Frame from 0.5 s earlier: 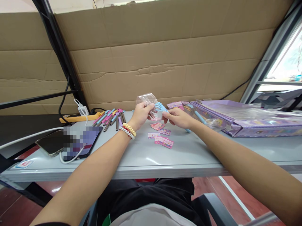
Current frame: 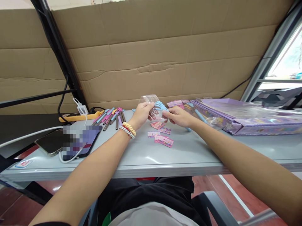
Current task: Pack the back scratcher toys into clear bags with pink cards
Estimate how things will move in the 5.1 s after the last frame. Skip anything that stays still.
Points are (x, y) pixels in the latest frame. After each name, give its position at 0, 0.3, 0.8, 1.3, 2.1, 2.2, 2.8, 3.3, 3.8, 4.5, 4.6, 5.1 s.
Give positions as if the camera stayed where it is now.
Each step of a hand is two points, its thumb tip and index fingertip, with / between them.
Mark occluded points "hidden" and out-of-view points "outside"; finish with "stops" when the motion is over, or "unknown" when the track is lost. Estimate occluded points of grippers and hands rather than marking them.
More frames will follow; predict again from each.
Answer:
light blue back scratcher: (169, 112) (169, 113) (168, 112) (169, 113) (168, 112) (168, 112) (168, 114) (169, 113) (166, 110) (162, 111) (160, 110) (150, 103)
clear plastic bag: (151, 104) (151, 104) (149, 101) (149, 101) (147, 99) (146, 98) (144, 98) (149, 101) (149, 101) (145, 102) (143, 99) (141, 97)
left hand: (155, 102)/(156, 110) (155, 102)/(156, 109) (155, 103)/(154, 109) (156, 103)/(155, 110) (152, 101)/(153, 108) (152, 101)/(152, 107) (149, 99)/(151, 101) (162, 106)/(160, 107) (162, 107)/(159, 106) (155, 99)/(153, 103) (151, 97)/(149, 102) (159, 102)/(158, 105)
right hand: (162, 112)/(165, 121) (162, 112)/(165, 121) (161, 112)/(166, 122) (161, 114)/(166, 123) (163, 109)/(164, 121) (163, 110)/(164, 121) (161, 112)/(165, 123) (162, 110)/(165, 121) (163, 109)/(163, 112) (159, 113)/(164, 116) (159, 115)/(163, 119) (159, 112)/(159, 108)

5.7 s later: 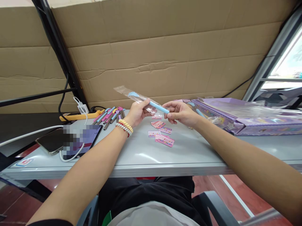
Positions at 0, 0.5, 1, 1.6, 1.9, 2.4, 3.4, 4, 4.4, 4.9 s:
light blue back scratcher: (148, 103) (148, 99) (147, 95) (147, 100) (146, 100) (147, 104) (144, 100) (142, 93) (139, 96) (142, 96)
clear plastic bag: (139, 100) (145, 95) (143, 92) (144, 98) (143, 98) (142, 103) (138, 97) (138, 90) (135, 93) (138, 94)
left hand: (151, 98)/(152, 104) (168, 110)/(164, 114) (169, 114)/(163, 118) (165, 108)/(164, 116) (166, 109)/(164, 117) (169, 113)/(165, 122) (155, 102)/(149, 101) (164, 106)/(160, 105) (159, 101)/(156, 104) (158, 103)/(155, 105)
right hand: (166, 117)/(163, 110) (162, 120)/(160, 113) (161, 120)/(162, 111) (163, 118)/(164, 114) (163, 117)/(164, 114) (164, 116)/(166, 116) (162, 118)/(163, 114) (161, 116)/(164, 109) (161, 124)/(165, 113) (163, 121)/(164, 120)

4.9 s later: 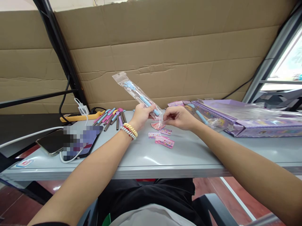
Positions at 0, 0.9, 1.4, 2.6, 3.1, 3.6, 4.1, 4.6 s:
light blue back scratcher: (142, 98) (153, 96) (159, 106) (164, 101) (150, 101) (156, 112) stops
clear plastic bag: (139, 95) (150, 87) (158, 100) (166, 93) (153, 95) (163, 108) stops
pink header card: (166, 143) (166, 143) (166, 143) (166, 143) (166, 141) (172, 108) (183, 102) (187, 102)
left hand: (158, 104)/(155, 107) (165, 119)/(163, 111) (163, 122)/(164, 118) (165, 117)/(164, 116) (145, 115)/(144, 117) (142, 119)/(144, 122) stops
right hand: (163, 123)/(164, 122) (161, 121)/(165, 120) (161, 127)/(166, 129) (160, 123)/(170, 128) (164, 147)/(169, 138) (171, 109)/(173, 112) (184, 102)/(188, 106) (187, 103)/(190, 97)

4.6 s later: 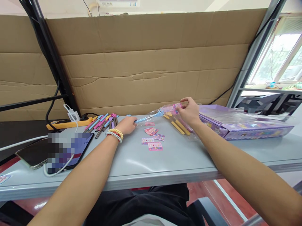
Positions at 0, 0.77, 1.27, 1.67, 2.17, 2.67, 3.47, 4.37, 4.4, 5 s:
light blue back scratcher: (149, 117) (148, 119) (149, 119) (148, 119) (152, 117) (147, 105) (149, 107) (171, 115) (172, 115) (184, 119)
clear plastic bag: (155, 116) (154, 117) (154, 118) (153, 117) (156, 115) (149, 98) (146, 103) (169, 112) (170, 112) (182, 117)
pink header card: (177, 107) (172, 111) (169, 112) (168, 110) (174, 108) (154, 74) (137, 82) (159, 98) (160, 99) (171, 106)
left hand: (134, 124)/(136, 126) (135, 126)/(136, 127) (135, 126)/(136, 128) (134, 125)/(136, 126) (137, 124)/(139, 126) (150, 120)/(148, 121) (161, 122)/(159, 126) (140, 128)/(138, 127) stops
right hand: (178, 108)/(180, 103) (173, 111)/(169, 112) (169, 114)/(170, 111) (168, 111)/(167, 110) (172, 106)/(173, 108) (162, 114)/(167, 110) (152, 129)/(160, 131) unknown

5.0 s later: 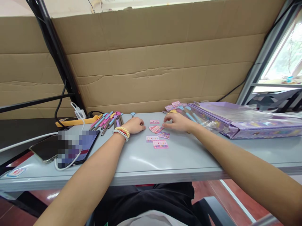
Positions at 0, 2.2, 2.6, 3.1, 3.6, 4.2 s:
yellow back scratcher: hidden hidden (112, 116) (132, 111) (149, 122) (151, 116)
left hand: (145, 128)/(144, 126) (122, 120)/(116, 121) (121, 120)/(115, 120) (131, 115)/(135, 110) (147, 122)/(151, 122) (148, 117)/(140, 123)
right hand: (163, 125)/(165, 124) (165, 132)/(164, 129) (165, 131)/(164, 128) (165, 132)/(164, 129) (163, 122)/(163, 121) (170, 109)/(175, 116)

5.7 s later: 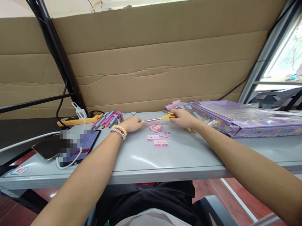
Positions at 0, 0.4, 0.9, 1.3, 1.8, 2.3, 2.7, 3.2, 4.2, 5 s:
left hand: (149, 123)/(139, 129) (149, 123)/(139, 129) (149, 123)/(140, 129) (149, 125)/(141, 130) (149, 126)/(142, 130) (151, 125)/(142, 129) (147, 119)/(143, 124) (145, 122)/(144, 124) (142, 123)/(142, 122) (140, 122)/(141, 121)
right hand: (171, 120)/(174, 120) (171, 118)/(174, 120) (171, 119)/(174, 120) (171, 119)/(174, 120) (169, 120)/(172, 121) (169, 119)/(170, 121) (165, 121)/(166, 115) (164, 137)/(165, 130) (164, 137)/(167, 132) (164, 137)/(168, 131)

